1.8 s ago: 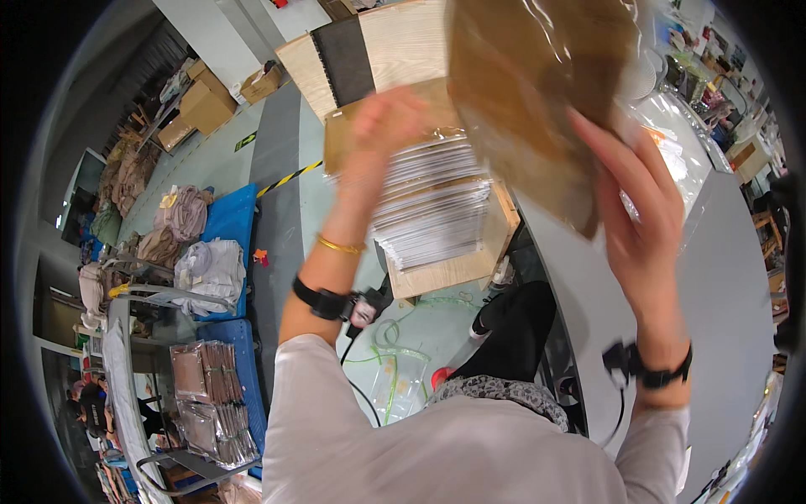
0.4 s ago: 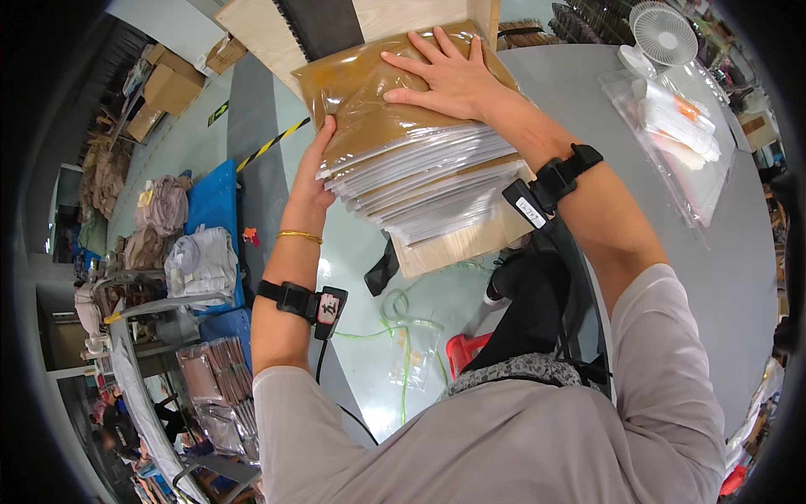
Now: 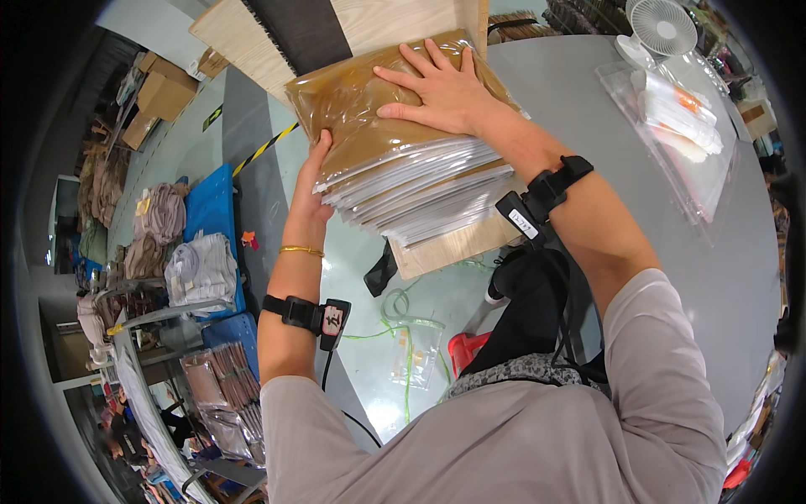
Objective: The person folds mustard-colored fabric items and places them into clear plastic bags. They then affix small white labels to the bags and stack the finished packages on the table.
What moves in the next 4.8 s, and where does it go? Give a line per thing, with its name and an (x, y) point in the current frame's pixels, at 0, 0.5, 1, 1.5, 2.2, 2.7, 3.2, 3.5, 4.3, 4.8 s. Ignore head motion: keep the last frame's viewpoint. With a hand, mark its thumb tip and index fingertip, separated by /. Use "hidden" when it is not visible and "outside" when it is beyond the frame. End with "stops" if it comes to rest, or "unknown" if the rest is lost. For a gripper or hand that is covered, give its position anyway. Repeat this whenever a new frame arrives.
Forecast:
bunch of bagged mustard fabric items: (390, 107) (396, 117) (403, 128) (400, 129) (421, 99) stops
white and orange bundle of plastic bags: (678, 110) (678, 110) (678, 110) (678, 110) (678, 110) (680, 113) (664, 111) (587, 46) (725, 418) (676, 486)
left hand: (324, 129)/(341, 129) (327, 141)/(340, 138) (325, 149)/(338, 142) (331, 151)/(338, 142) (460, 160)/(460, 114) (645, 120)/(660, 76) (647, 117)/(650, 85) (573, 66)/(534, 21) (705, 419)/(729, 399) (618, 242)/(623, 232)

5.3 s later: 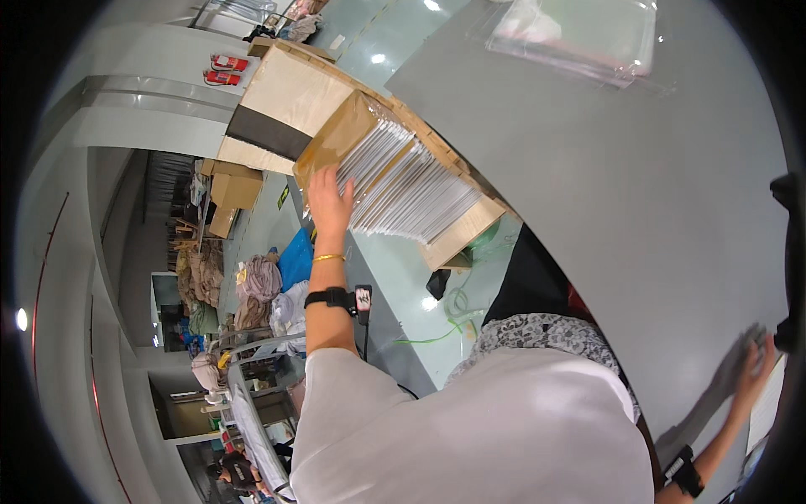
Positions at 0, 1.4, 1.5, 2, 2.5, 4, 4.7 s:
bunch of bagged mustard fabric items: (335, 145) (340, 138) (340, 138) (343, 128) (493, 139) (725, 299) (688, 265)
large clear plastic bag: hidden hidden hidden hidden hidden (642, 125) (663, 137)
left hand: (354, 180)/(340, 163) (355, 171)/(344, 155) (356, 171)/(346, 153) (334, 159)/(325, 153) (404, 124)/(420, 101) (648, 146)/(648, 136) (613, 193)/(609, 181)

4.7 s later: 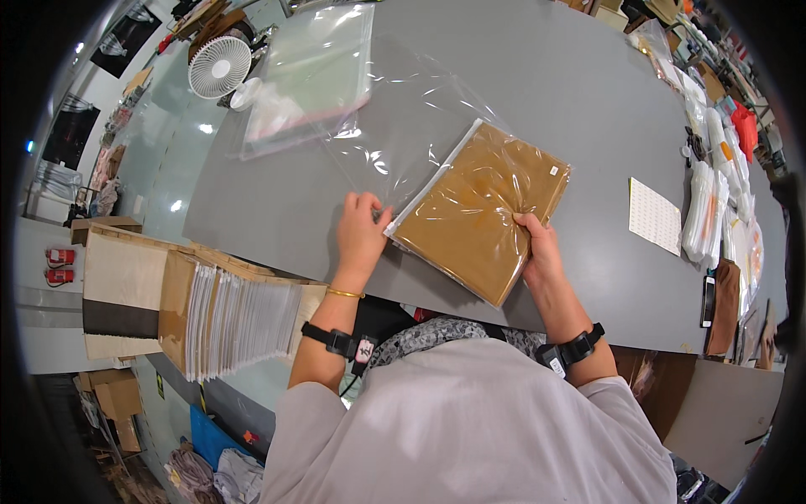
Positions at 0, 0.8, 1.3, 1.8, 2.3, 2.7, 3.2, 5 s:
bunch of bagged mustard fabric items: (481, 210) (478, 176) (460, 168) (456, 144) (489, 157) (475, 143) (438, 60) (434, 54)
large clear plastic bag: (401, 139) (407, 126) (392, 137) (428, 102) (471, 112) (464, 109) (452, 104) (457, 109)
left hand: (385, 212)/(377, 205) (393, 189)/(391, 190) (386, 204)/(386, 210) (421, 191)/(428, 187) (509, 260)/(494, 213) (509, 264)/(495, 212) (506, 269)/(501, 222) (199, 316)/(186, 306)
right hand: (517, 215)/(514, 206) (436, 236)/(427, 181) (445, 216)/(443, 159) (496, 183)/(474, 150) (509, 187)/(500, 156) (489, 173)/(479, 146) (453, 75)/(444, 59) (610, 236)/(608, 215)

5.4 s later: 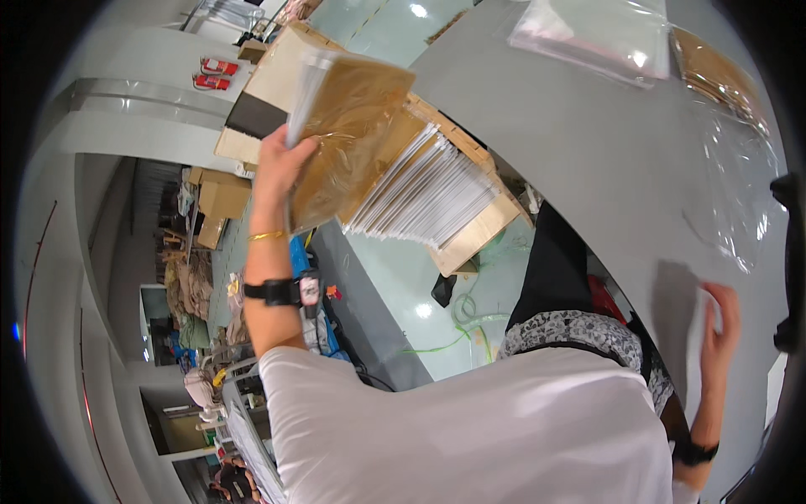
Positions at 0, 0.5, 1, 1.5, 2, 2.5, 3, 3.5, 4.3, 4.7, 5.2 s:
bunch of bagged mustard fabric items: (343, 136) (667, 341) (714, 352) (711, 307) (725, 287) (736, 281) (749, 291) (754, 264) (734, 249) (728, 239) (729, 219)
left hand: (317, 137)/(316, 129) (631, 274)/(664, 259) (724, 232)/(769, 218) (734, 164)/(738, 145) (682, 188)/(676, 184) (691, 203)/(691, 201) (698, 193)/(694, 197) (714, 200)/(706, 204) (693, 323)/(709, 283) (699, 326)/(713, 268) (684, 328)/(709, 269)
right hand: (710, 305)/(709, 288) (724, 231)/(655, 267) (737, 358)/(742, 335) (733, 314)/(731, 301) (746, 312)/(743, 301) (756, 311)/(751, 296) (722, 299)/(763, 293) (711, 228)/(733, 204) (730, 285)/(743, 256) (728, 265)/(740, 236) (726, 249)/(739, 222)

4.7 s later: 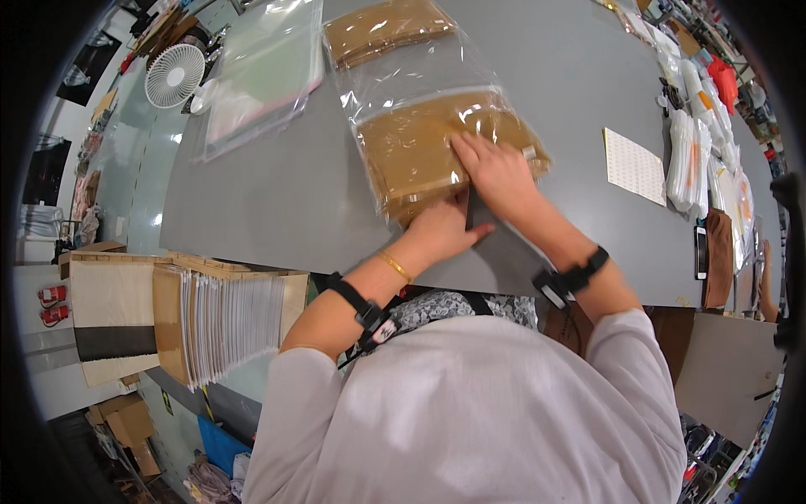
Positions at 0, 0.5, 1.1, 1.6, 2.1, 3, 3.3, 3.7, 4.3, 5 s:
bunch of bagged mustard fabric items: (443, 149) (432, 134) (412, 119) (399, 123) (412, 123) (422, 126) (423, 130) (415, 104) (412, 100) (418, 104)
large clear plastic bag: (416, 88) (412, 82) (402, 81) (396, 82) (401, 85) (412, 91) (416, 94) (413, 103) (413, 99) (420, 114)
left hand: (492, 227)/(464, 178) (480, 242)/(459, 183) (474, 240)/(460, 180) (454, 242)/(450, 187) (440, 248)/(422, 201) (449, 142)/(466, 115) (442, 233)/(442, 196) (466, 257)/(460, 207) (452, 263)/(456, 218) (408, 135)/(421, 109)
right hand: (470, 163)/(459, 133) (457, 154)/(449, 124) (430, 134)/(417, 107) (418, 138)/(402, 116) (438, 134)/(423, 108) (413, 170)/(402, 145) (434, 162)/(419, 126) (423, 124)/(412, 93) (405, 153)/(384, 136) (421, 227)/(409, 220)

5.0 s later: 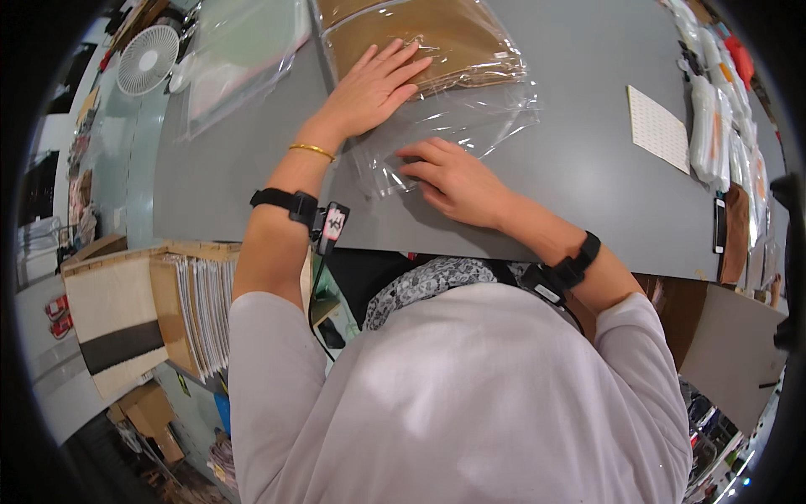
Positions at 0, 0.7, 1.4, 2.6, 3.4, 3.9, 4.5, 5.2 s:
bunch of bagged mustard fabric items: (350, 6) (350, 6) (350, 6) (350, 6) outside outside (161, 107) (172, 183)
bunch of bagged mustard fabric items: (422, 44) (422, 44) (422, 44) (422, 44) (420, 58) (426, 83) (188, 176) (198, 200)
large clear plastic bag: (426, 63) (426, 69) (427, 65) (426, 66) (413, 37) (419, 50) (186, 156) (193, 196)
left hand: (413, 87)/(427, 58) (416, 96)/(431, 68) (349, 177)/(380, 146) (360, 167)/(377, 145) (346, 99)/(336, 84) (380, 73)/(350, 76) (142, 215)/(125, 207) (210, 318)/(179, 316)
right hand: (433, 188)/(419, 181) (568, 228)/(565, 220) (551, 138)/(545, 130) (538, 110)/(522, 96) (524, 49)/(533, 42) (490, 74)/(499, 46) (229, 51)/(231, 21) (203, 141)/(198, 143)

